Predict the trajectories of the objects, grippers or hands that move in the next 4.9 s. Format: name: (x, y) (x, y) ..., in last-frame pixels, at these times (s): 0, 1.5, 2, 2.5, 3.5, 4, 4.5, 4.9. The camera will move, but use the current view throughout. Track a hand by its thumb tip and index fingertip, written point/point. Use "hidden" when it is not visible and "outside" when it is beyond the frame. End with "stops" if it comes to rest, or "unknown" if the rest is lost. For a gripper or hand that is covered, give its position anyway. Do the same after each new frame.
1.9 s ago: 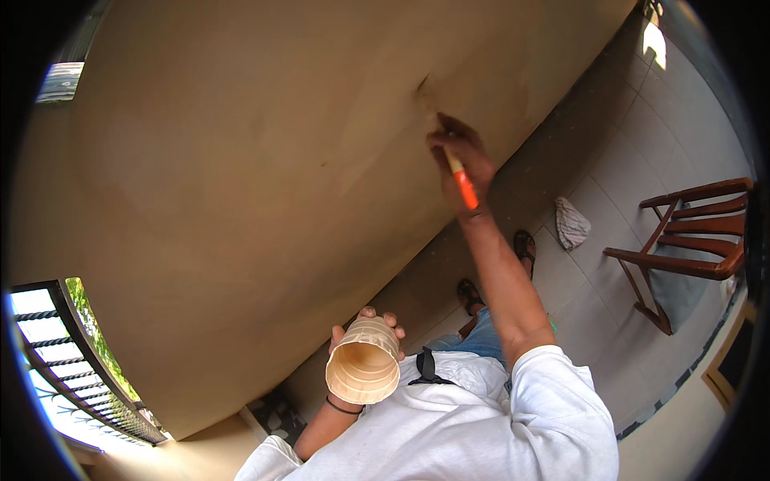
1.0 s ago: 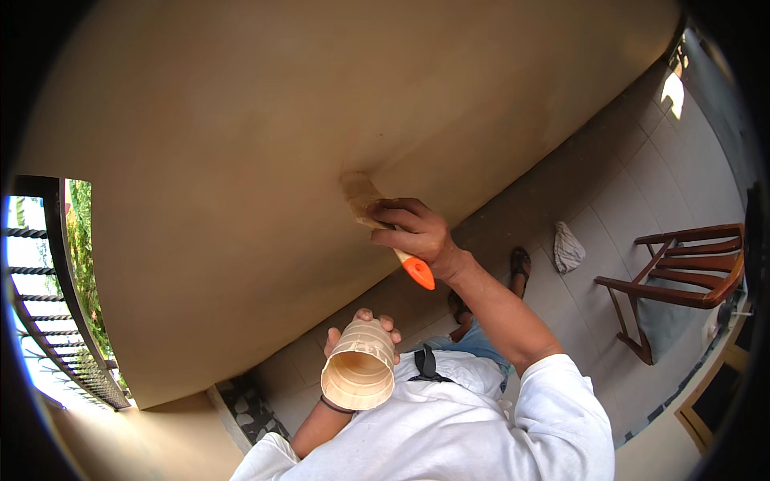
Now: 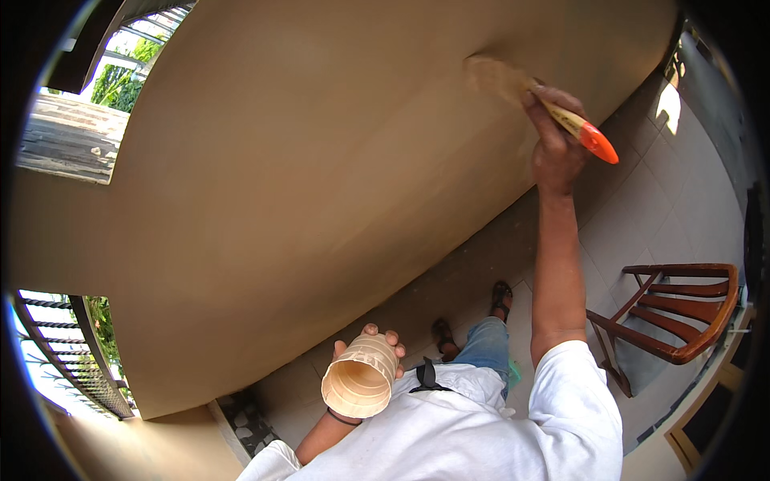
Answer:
paintbrush with orange-tipped wooden handle: (541, 103) (273, 243) (378, 288) (262, 269) (239, 273) (197, 274) (372, 300) (479, 270)
plastic cup of beige paint: (360, 378) (344, 394) (341, 401) (347, 397) (350, 395) (344, 395) (349, 393) (346, 388)
left hand: (334, 343)/(370, 333) (319, 378)/(336, 366) (316, 387)/(330, 374) (322, 382)/(334, 371) (325, 383)/(334, 371) (319, 383)/(329, 372) (324, 378)/(339, 365) (322, 370)/(340, 357)
right hand: (521, 104)/(524, 95) (281, 249)/(253, 248) (389, 296)/(376, 295) (278, 277)/(261, 280) (255, 278)/(233, 283) (208, 273)/(186, 282) (371, 305)/(360, 301) (499, 259)/(494, 258)

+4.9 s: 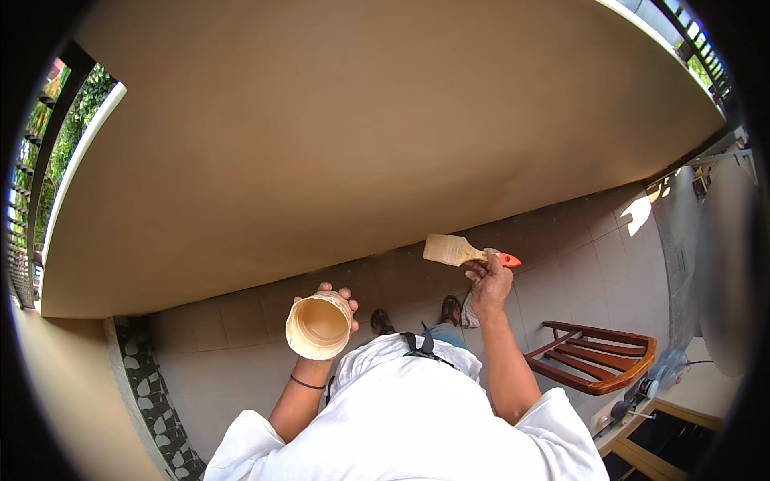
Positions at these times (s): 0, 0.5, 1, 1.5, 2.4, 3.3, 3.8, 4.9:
paintbrush with orange-tipped wooden handle: (469, 254) (499, 261) (482, 193) (370, 217) (425, 203) (384, 210) (557, 161) (508, 148)
plastic cup of beige paint: (319, 326) (378, 324) (349, 339) (307, 346) (307, 341) (319, 332) (340, 324) (351, 325)
left hand: (296, 298)/(325, 288) (355, 289)/(391, 283) (326, 307)/(359, 298) (285, 318)/(315, 307) (284, 311)/(316, 303) (295, 299)/(330, 291) (317, 295)/(351, 284) (323, 291)/(360, 281)
right hand: (492, 250)/(484, 249) (514, 284)/(510, 278) (482, 198)/(467, 204) (379, 225)/(371, 240) (435, 207)/(429, 221) (398, 213)/(393, 233) (551, 160)/(545, 165) (491, 162)/(503, 160)

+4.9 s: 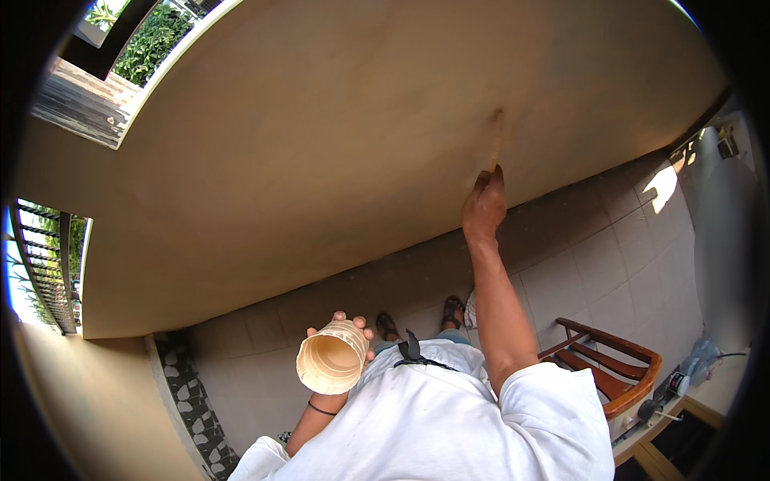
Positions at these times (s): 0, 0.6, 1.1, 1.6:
paintbrush with orange-tipped wooden handle: (494, 154) (495, 157) (489, 124) (425, 190)
left hand: (307, 329)/(338, 319) (317, 326)/(349, 317) (313, 333)/(343, 323) (321, 322)/(354, 315)
right hand: (476, 173)/(491, 167) (482, 178)/(487, 167) (466, 156)/(483, 139) (428, 211)/(431, 190)

